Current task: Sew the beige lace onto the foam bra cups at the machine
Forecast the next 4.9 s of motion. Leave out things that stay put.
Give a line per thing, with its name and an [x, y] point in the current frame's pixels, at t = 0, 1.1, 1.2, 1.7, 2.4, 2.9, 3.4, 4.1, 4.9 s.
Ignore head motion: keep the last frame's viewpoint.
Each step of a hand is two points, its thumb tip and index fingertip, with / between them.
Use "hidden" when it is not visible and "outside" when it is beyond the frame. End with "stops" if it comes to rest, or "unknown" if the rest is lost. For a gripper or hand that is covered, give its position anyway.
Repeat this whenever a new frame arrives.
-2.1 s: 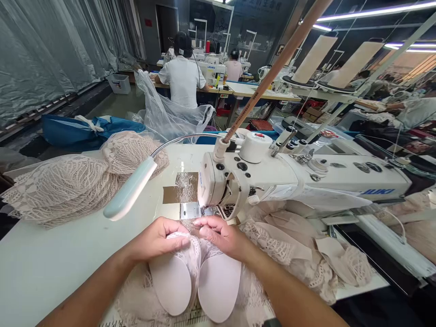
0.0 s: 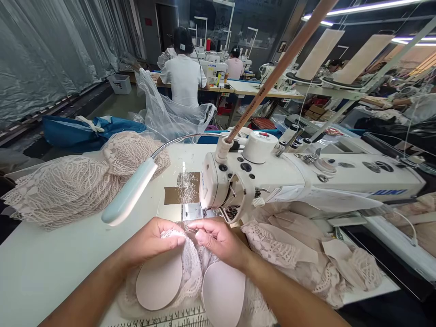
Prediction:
metal thread snips: [194, 229] [196, 239] [195, 241] [198, 237] [197, 238] [195, 239] [240, 252] [260, 257] [281, 263]
foam bra cup with beige lace: [162, 275] [162, 286] [163, 287] [170, 281] [170, 283] [170, 284] [169, 287] [26, 185] hidden
left hand: [187, 238]/[183, 248] [195, 248]/[186, 258] [191, 247]/[187, 255] [183, 243]/[181, 243] [190, 242]/[170, 250] [191, 246]/[171, 252] [178, 266]/[175, 260] outside unknown
right hand: [196, 235]/[188, 229] [186, 248]/[185, 234] [185, 250]/[185, 239] [190, 241]/[190, 242] [191, 245]/[188, 240] [189, 245]/[187, 242] [235, 270]/[233, 252] [116, 199]/[98, 192] [277, 269]/[271, 255]

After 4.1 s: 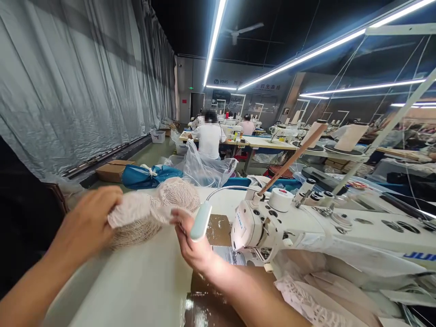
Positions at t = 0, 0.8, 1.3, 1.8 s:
metal thread snips: [303, 323] outside hidden hidden
right hand: [178, 228]/[169, 221] outside/[317, 326] outside outside

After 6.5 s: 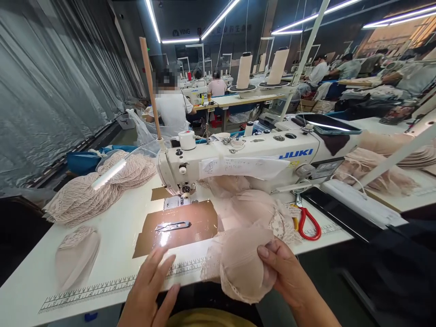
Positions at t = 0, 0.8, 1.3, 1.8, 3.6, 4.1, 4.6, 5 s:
foam bra cup with beige lace: [242, 263] [185, 306] outside [144, 323] [132, 255] [144, 254] [151, 250] [154, 247]
left hand: [176, 273]/[177, 246] [175, 238]/[181, 222] outside/[170, 323] outside/[152, 277] unknown

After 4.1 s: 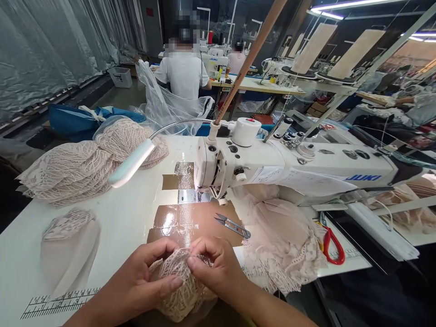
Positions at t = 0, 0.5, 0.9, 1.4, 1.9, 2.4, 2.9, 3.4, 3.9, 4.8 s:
foam bra cup with beige lace: [69, 251] [69, 251] [69, 251] [69, 251] [69, 251] [69, 251] [69, 251] [69, 251] [71, 236] [172, 276]
foam bra cup with beige lace: [181, 284] [191, 279] [199, 280] [162, 194] [178, 216] [178, 207] [177, 204] [173, 203] [146, 227] [146, 227]
left hand: [182, 277]/[181, 269] [195, 254]/[184, 263] [201, 255]/[192, 265] [167, 205]/[159, 213] [200, 217]/[199, 226] [198, 207]/[198, 214] [195, 203]/[194, 211] [193, 206]/[197, 194] [91, 264]/[95, 227] [164, 263]/[171, 268]
right hand: [189, 262]/[193, 267] [197, 254]/[196, 250] [199, 252]/[204, 258] [224, 223]/[220, 229] [209, 222]/[205, 225] [209, 214]/[199, 205] [209, 216]/[198, 207] [209, 215]/[197, 204] [207, 214]/[196, 208] [207, 246]/[198, 234]

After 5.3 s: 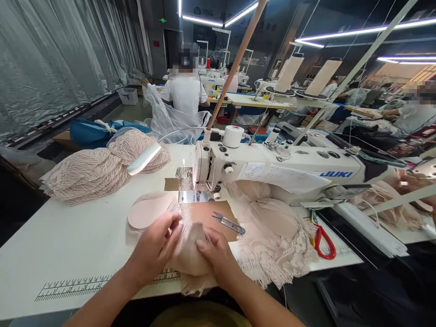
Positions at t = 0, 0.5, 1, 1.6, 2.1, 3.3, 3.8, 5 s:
foam bra cup with beige lace: [192, 252] [216, 235] [172, 265] [184, 268] [177, 268] [193, 247] [177, 271] [186, 255]
foam bra cup with beige lace: [151, 216] [95, 234] stops
left hand: [180, 227]/[182, 223] [140, 268]/[143, 227] [146, 281]/[161, 265] [164, 280]/[174, 260] [161, 237]/[164, 244] [144, 286]/[153, 266] [181, 264]/[175, 269] [180, 229]/[175, 239]
right hand: [196, 241]/[191, 243] [205, 273]/[209, 277] [196, 247]/[195, 251] [197, 248]/[197, 231] [194, 245]/[200, 252] [196, 243]/[201, 239] [185, 244]/[189, 253] [200, 226]/[197, 217]

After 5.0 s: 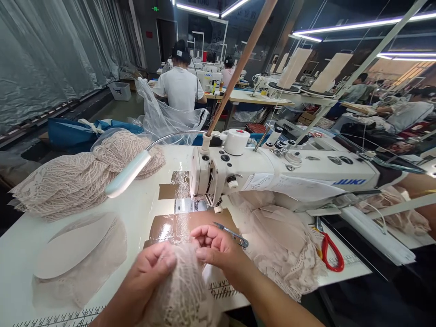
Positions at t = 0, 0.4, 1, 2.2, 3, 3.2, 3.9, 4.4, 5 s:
foam bra cup with beige lace: [183, 286] [162, 212] [172, 221] [173, 212] [179, 251] [177, 266] [182, 255] [179, 247] [171, 236]
left hand: [175, 256]/[170, 265] [186, 218]/[178, 227] [197, 224]/[199, 229] [192, 211]/[188, 222] [172, 250]/[190, 253] [182, 239]/[195, 236] [188, 226]/[195, 215] [187, 220]/[196, 210] [190, 234]/[192, 234]
right hand: [199, 252]/[195, 236] [218, 228]/[211, 228] [204, 225]/[197, 224] [211, 226]/[196, 214] [217, 218]/[206, 220] [210, 226]/[199, 228] [208, 228]/[199, 223] [207, 223]/[200, 217] [218, 246]/[209, 253]

